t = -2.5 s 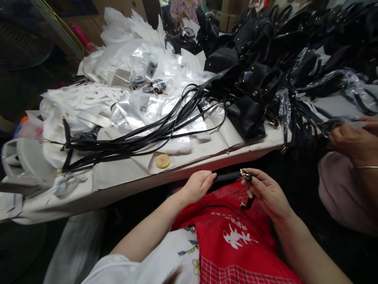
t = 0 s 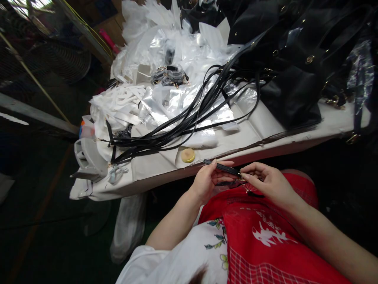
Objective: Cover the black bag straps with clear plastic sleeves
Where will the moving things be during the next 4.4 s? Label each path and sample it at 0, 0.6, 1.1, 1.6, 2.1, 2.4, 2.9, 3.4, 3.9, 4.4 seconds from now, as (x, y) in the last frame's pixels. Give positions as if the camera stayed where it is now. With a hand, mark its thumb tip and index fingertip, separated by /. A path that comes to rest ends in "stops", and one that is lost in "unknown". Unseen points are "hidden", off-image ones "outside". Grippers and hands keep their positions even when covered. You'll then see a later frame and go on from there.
black bag strap with gold hardware: (229, 170) (229, 170) (233, 174) (252, 181) (252, 182) (263, 178) (260, 182) (269, 183) (268, 184) (279, 186)
clear plastic sleeve: hidden hidden hidden (240, 168) (240, 191) (249, 186) hidden hidden hidden hidden
left hand: (218, 160)/(233, 165) (206, 160)/(223, 160) (220, 167)/(238, 173) (246, 187)/(264, 185) (245, 150)/(261, 161) (272, 158)/(260, 174) (259, 182)/(254, 188) (266, 177)/(263, 184) (265, 176)/(262, 183) (284, 185)/(270, 185)
right hand: (241, 174)/(240, 174) (239, 174)/(239, 174) (243, 173)/(244, 172) (260, 163)/(254, 162) (256, 189)/(251, 177) (262, 182)/(265, 176) (257, 185)/(255, 182) (262, 181)/(262, 178) (261, 186)/(262, 183) (267, 189)/(262, 185)

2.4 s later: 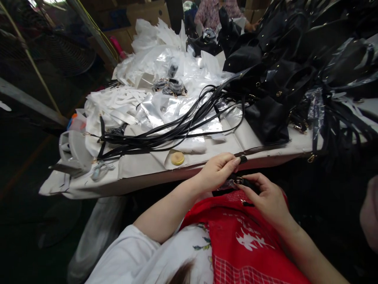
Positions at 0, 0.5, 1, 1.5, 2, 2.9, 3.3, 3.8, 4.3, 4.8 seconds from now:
black bag strap with gold hardware: (239, 180) (238, 185) (244, 185) (243, 187) (251, 189) (241, 171) (257, 188) (265, 190) (253, 183) (247, 178)
left hand: (243, 160)/(235, 175) (236, 185)/(232, 190) (241, 179)/(239, 186) (242, 180)/(239, 186) (254, 187)/(246, 189) (204, 145)/(208, 152) (252, 193)/(241, 200) (272, 198)/(258, 199) (266, 198)/(248, 194) (253, 186)/(241, 189)
right hand: (239, 184)/(242, 181) (235, 188)/(233, 185) (239, 184)/(239, 182) (238, 189)/(240, 187) (242, 191)/(239, 187) (279, 202)/(270, 190) (275, 193)/(262, 180) (277, 196)/(261, 179) (253, 183)/(255, 194) (258, 189)/(255, 171)

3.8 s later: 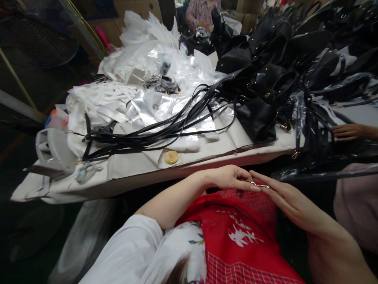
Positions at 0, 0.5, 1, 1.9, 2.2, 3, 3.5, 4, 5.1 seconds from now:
black bag strap with gold hardware: (255, 185) (245, 179) (239, 174) (234, 181) (236, 185) (232, 181) (237, 175) (243, 168) hidden
left hand: (262, 192)/(249, 193) (256, 192)/(240, 189) (245, 182)/(234, 185) (230, 181)/(226, 193) (231, 186)/(226, 195) (231, 181)/(223, 190) unknown
right hand: (266, 190)/(252, 175) (244, 178)/(246, 189) (249, 184)/(246, 168) (243, 183)/(238, 177) (236, 189)/(233, 184) (235, 185)/(232, 180) (250, 177)/(249, 171) (273, 164)/(268, 166) unknown

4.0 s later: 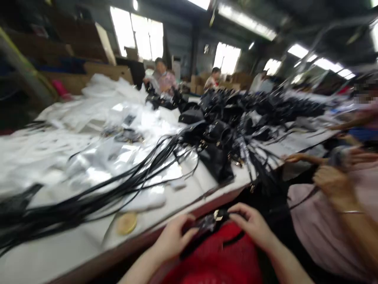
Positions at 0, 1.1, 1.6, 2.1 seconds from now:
black bag strap with gold hardware: (213, 219) hidden hidden (213, 240)
clear plastic sleeve: (204, 223) hidden hidden (206, 240)

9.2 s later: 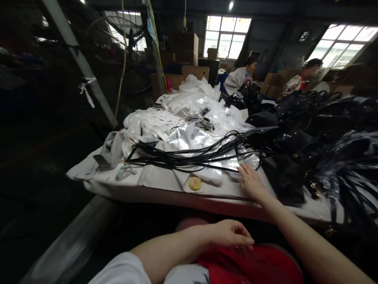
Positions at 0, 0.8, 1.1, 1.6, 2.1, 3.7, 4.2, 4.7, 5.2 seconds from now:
left hand: (259, 246)/(253, 248) (232, 218)/(231, 218) (229, 209)/(227, 211) (237, 257)/(232, 254) (231, 261)/(230, 259) (228, 228)/(228, 226) (233, 264)/(231, 260) (233, 262)/(232, 259) (235, 265)/(233, 262)
right hand: (240, 180)/(236, 171) (233, 183)/(232, 184) (251, 173)/(249, 174) (203, 193)/(198, 182) (230, 169)/(228, 164) (225, 179)/(225, 177) (241, 178)/(242, 176) (234, 180)/(234, 176) (233, 177)/(236, 173)

